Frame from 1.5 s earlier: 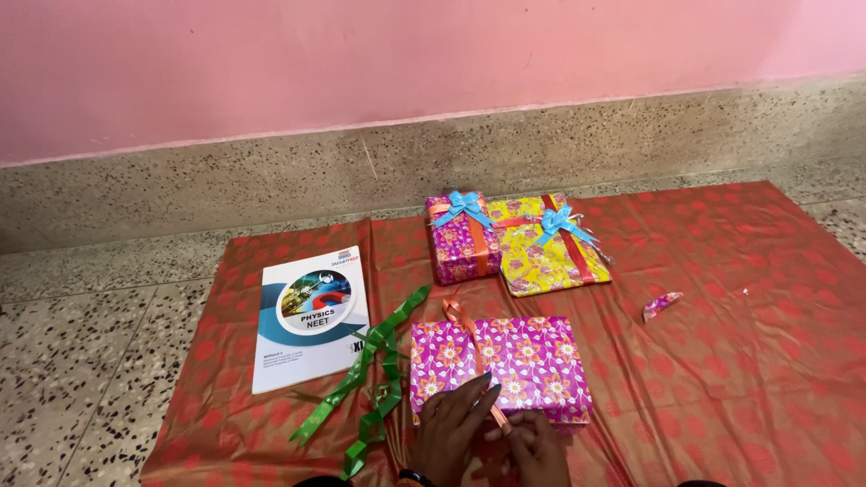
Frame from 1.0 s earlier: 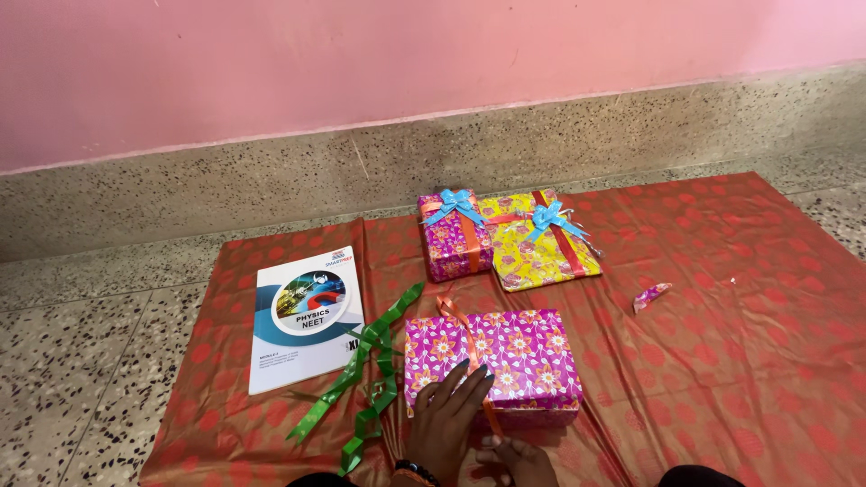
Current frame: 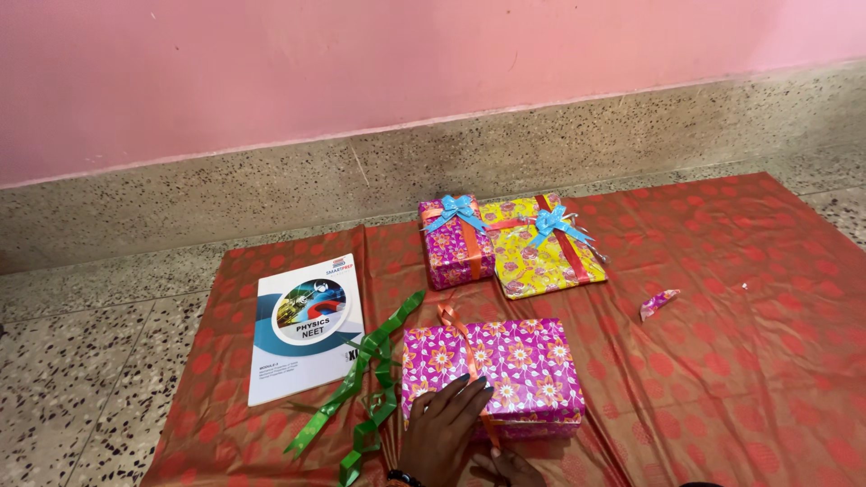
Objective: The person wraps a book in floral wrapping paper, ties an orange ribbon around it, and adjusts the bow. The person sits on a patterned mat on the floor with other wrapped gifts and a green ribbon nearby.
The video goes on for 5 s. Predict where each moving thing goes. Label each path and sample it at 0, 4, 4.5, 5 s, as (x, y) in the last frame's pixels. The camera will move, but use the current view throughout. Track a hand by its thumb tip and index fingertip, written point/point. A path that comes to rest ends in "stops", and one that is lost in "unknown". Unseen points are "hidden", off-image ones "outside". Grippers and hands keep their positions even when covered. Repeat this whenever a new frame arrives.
large purple floral-wrapped package: (491, 375) (491, 384) (485, 369) (480, 354)
orange ribbon: (474, 371) (476, 354) (481, 345) (485, 350)
right hand: (491, 446)/(486, 431) (489, 336)/(474, 327) (497, 319)/(490, 308) (508, 355)/(501, 354)

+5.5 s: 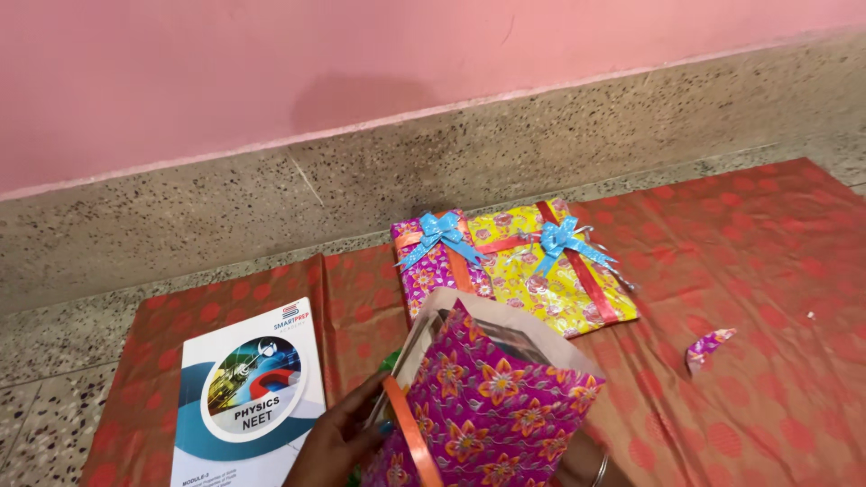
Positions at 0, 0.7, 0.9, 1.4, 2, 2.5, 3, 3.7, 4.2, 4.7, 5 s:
large purple floral-wrapped package: (480, 406) (499, 441) (515, 467) (526, 486) outside outside outside stops
orange ribbon: (410, 426) (479, 460) (501, 450) (491, 470) outside outside outside (498, 475) outside (489, 481) (496, 486)
left hand: (392, 431)/(393, 372) (428, 460)/(425, 407) (450, 476)/(443, 417) outside/(460, 429) (454, 485)/(476, 456) outside/(469, 471) outside/(467, 479) outside outside outside outside/(492, 484)
right hand: (517, 463)/(511, 455) outside outside outside outside outside (500, 485)/(496, 476) (490, 461)/(493, 457) (492, 473)/(501, 446) (470, 471)/(490, 459) (478, 484)/(489, 470)

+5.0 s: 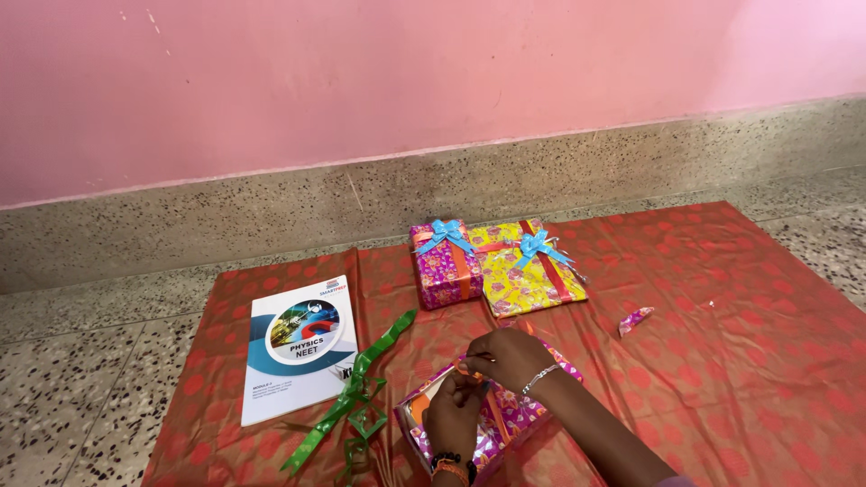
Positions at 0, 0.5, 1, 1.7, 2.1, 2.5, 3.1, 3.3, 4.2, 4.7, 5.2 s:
orange ribbon: (478, 379) (492, 403) (498, 424) (465, 374) (480, 370) (479, 371) (477, 380) (476, 382) (472, 379) stops
left hand: (484, 388)/(475, 387) (480, 387)/(477, 382) (473, 388)/(472, 372) (479, 385)/(474, 387) (473, 381)/(477, 381) (474, 382)/(475, 379) (461, 384)/(463, 381) (460, 385)/(461, 379) (464, 388)/(463, 381) stops
right hand: (465, 364)/(473, 364) (462, 370)/(471, 367) (453, 396)/(458, 393) (481, 381)/(481, 373) (489, 376)/(490, 374) (487, 382)/(488, 377) (498, 377)/(503, 369) (497, 379)/(498, 363) (489, 379)/(476, 384) stops

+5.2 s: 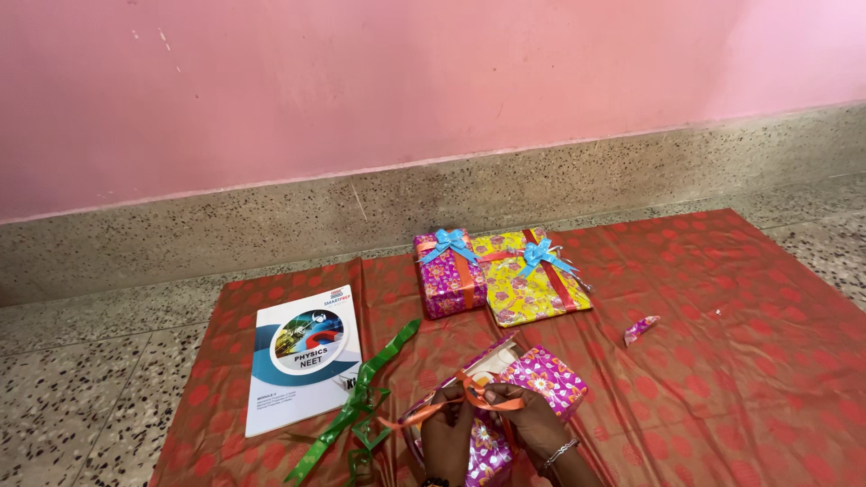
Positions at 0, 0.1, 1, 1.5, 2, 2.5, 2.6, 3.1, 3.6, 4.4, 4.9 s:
left hand: (472, 398)/(470, 392) (472, 396)/(469, 392) (481, 407)/(468, 395) (478, 409)/(472, 393) (482, 408)/(464, 390) (511, 419)/(489, 401) (508, 414)/(492, 402) (480, 398)/(482, 396) (426, 392)/(432, 391) (443, 390)/(439, 387) (468, 394)/(462, 390)
right hand: (487, 395)/(482, 394) (490, 392)/(483, 393) (482, 408)/(481, 398) (484, 409)/(486, 391) (488, 404)/(490, 393) (489, 405)/(484, 394) (489, 404)/(482, 395) (477, 407)/(485, 389) (500, 390)/(490, 384) (516, 386)/(514, 385) (516, 384)/(514, 382)

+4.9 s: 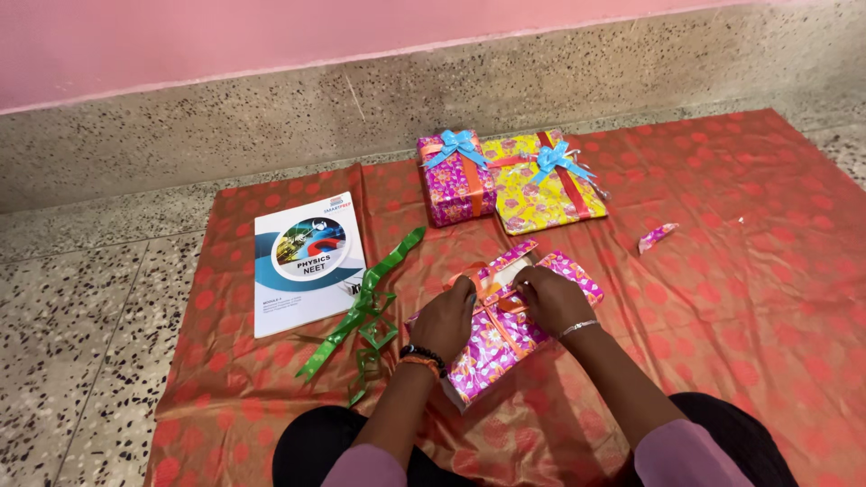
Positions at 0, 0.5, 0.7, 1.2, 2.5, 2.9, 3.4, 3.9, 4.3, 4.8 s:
orange ribbon: (489, 303) (489, 304) (483, 290) (460, 280) (495, 293) stops
left hand: (473, 296)/(467, 292) (485, 305)/(480, 298) (474, 298)/(471, 292) (448, 287)/(454, 285) (470, 308)/(469, 287) (478, 307)/(473, 291) (476, 306)/(473, 299) (473, 306)/(472, 303) (474, 304)/(472, 299) (481, 301)/(468, 286)
right hand: (522, 287)/(520, 285) (527, 302)/(527, 300) (515, 302)/(504, 302) (486, 286)/(480, 303) (485, 303)/(488, 300) (481, 300)/(485, 290) (483, 294)/(484, 286) (493, 289)/(492, 284) (488, 305)/(491, 288) (490, 306)/(490, 294)

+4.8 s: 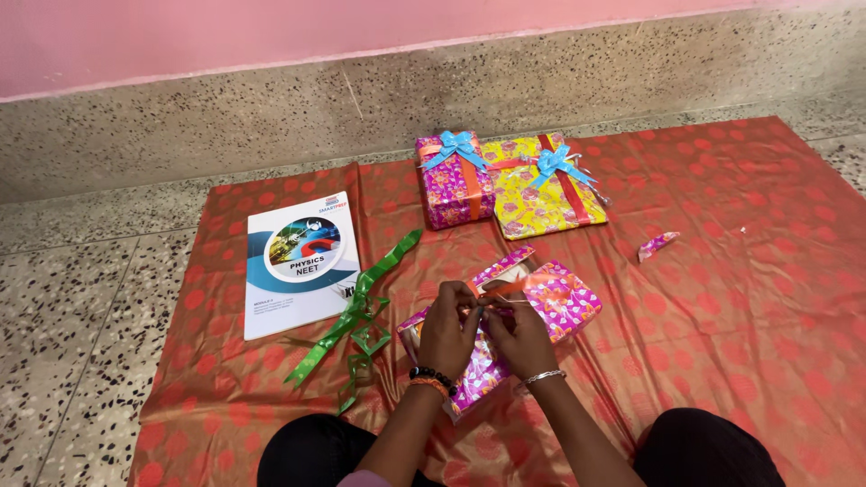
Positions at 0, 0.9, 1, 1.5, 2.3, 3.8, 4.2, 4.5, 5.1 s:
orange ribbon: (489, 299) (484, 297) (471, 302) (466, 316) (492, 308) (479, 300) (478, 295) (477, 297) (480, 305)
left hand: (479, 309)/(466, 293) (480, 302)/(457, 290) (482, 305)/(460, 291) (444, 287)/(459, 297) (477, 306)/(466, 296) (475, 303)/(459, 290) (476, 304)/(460, 289) (477, 305)/(460, 289) (463, 297)/(451, 290)
right hand: (487, 313)/(488, 301) (489, 311)/(491, 290) (491, 310)/(491, 288) (484, 308)/(487, 300) (491, 312)/(497, 296) (488, 312)/(489, 303) (487, 316)/(490, 307) (486, 315)/(492, 307) (502, 329)/(507, 316)

